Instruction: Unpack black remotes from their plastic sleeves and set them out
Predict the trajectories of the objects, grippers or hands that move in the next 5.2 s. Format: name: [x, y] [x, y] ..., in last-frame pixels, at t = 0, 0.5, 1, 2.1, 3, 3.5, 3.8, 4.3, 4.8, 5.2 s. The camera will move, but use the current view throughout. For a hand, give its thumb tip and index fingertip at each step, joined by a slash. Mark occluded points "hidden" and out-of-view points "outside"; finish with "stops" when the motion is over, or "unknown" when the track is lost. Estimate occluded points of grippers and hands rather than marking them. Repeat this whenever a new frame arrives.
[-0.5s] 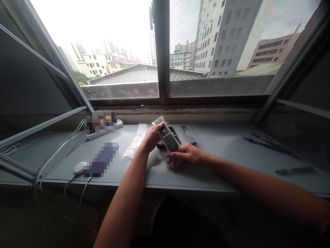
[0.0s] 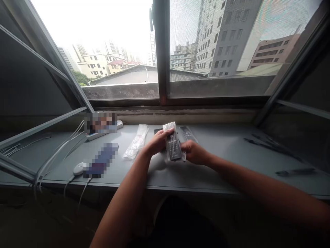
black remote in a clear plastic sleeve: [173, 143] [174, 134] [169, 131] [178, 135] [179, 132] [179, 132] [179, 132] hidden hidden hidden
empty clear plastic sleeve: [136, 143] [136, 143] [136, 143] [136, 143] [137, 142] [137, 142] [139, 138] [155, 122] [161, 125] [162, 125]
left hand: [174, 129]/[175, 135] [176, 135]/[182, 131] [173, 131]/[176, 128] [159, 126]/[161, 127] [150, 132]/[149, 132] [144, 135]/[145, 137] [141, 130]/[143, 132] [152, 121]/[149, 121] [160, 124]/[155, 121] [160, 123]/[156, 122]
right hand: [176, 156]/[175, 161] [178, 139]/[177, 140] [176, 147]/[169, 140] [183, 146]/[180, 140] [178, 148]/[172, 143] [178, 148]/[173, 142] [178, 148]/[172, 143] [177, 147]/[170, 137] [175, 150]/[166, 141] [176, 151]/[166, 144]

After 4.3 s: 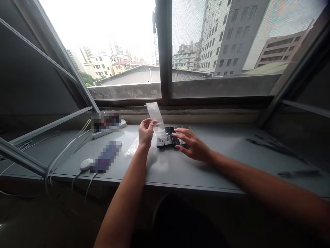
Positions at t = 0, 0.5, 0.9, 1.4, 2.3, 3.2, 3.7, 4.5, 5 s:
empty clear plastic sleeve: [157, 121] [163, 124] [163, 125] [160, 125] [161, 128] stops
left hand: [154, 121]/[151, 120] [162, 124]/[157, 121] [161, 123]/[158, 121] [166, 128]/[168, 128] [167, 127]/[166, 128] [169, 129]/[167, 127] [168, 128]/[167, 129] [170, 130]/[169, 130] [170, 129]/[169, 130]
right hand: [178, 147]/[171, 136] [176, 149]/[167, 140] [177, 150]/[167, 143] [178, 147]/[168, 140] [178, 146]/[170, 135] stops

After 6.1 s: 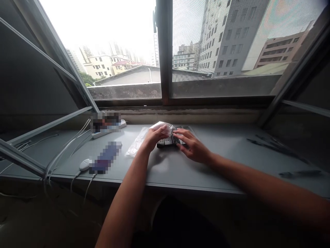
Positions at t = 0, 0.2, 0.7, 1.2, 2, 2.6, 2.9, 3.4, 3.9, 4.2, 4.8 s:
left hand: [167, 126]/[168, 128] [168, 127]/[167, 130] [168, 126]/[168, 128] [167, 125]/[166, 123] [168, 126]/[166, 121] [170, 128]/[167, 122] stops

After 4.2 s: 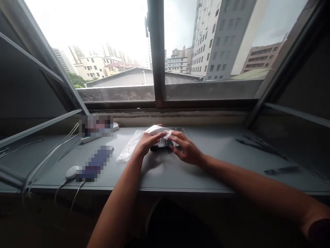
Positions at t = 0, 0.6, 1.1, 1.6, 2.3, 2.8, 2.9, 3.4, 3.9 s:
left hand: [166, 133]/[162, 126] [165, 132]/[161, 125] [164, 131]/[159, 125] [166, 132]/[161, 125] [165, 131]/[160, 125] [159, 127]/[161, 127] [156, 125]/[161, 127] [154, 124]/[159, 128] [144, 124]/[150, 126]
right hand: [173, 148]/[166, 138] [174, 145]/[167, 135] [173, 145]/[166, 136] [173, 145]/[166, 135] [172, 146]/[165, 137] [171, 147]/[164, 141] [171, 147]/[164, 141] [169, 149]/[160, 141] [169, 154]/[160, 143]

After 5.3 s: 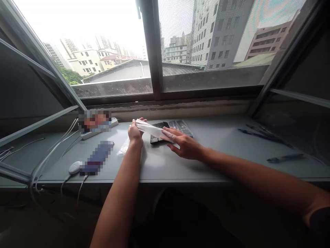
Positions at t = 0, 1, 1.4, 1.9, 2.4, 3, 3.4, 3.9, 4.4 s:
empty clear plastic sleeve: [152, 130] [147, 125] [146, 123] [138, 123] stops
black remote with a white label: hidden hidden hidden [168, 131] [168, 130] [169, 133] [173, 129] [177, 126] [172, 122]
left hand: [134, 119]/[142, 119] [124, 118]/[135, 116] [150, 116]/[152, 119] [137, 115]/[138, 118] [141, 116]/[141, 117] stops
right hand: [170, 146]/[159, 135] [171, 143]/[163, 128] [170, 145]/[165, 126] [172, 143]/[168, 131] [173, 142]/[168, 134] [170, 147]/[164, 138] [174, 131]/[170, 126] [181, 119]/[182, 122] [182, 124]/[181, 120]

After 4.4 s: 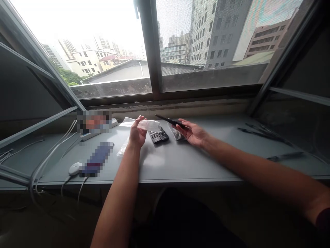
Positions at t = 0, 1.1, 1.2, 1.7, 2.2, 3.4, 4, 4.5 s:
black remote with a white label: [172, 122] [177, 125] [176, 124] [173, 130] [175, 128] [175, 130] stops
right hand: [181, 124]/[180, 120] [178, 125]/[170, 127] [178, 124]/[170, 126] [177, 127]/[171, 128] stops

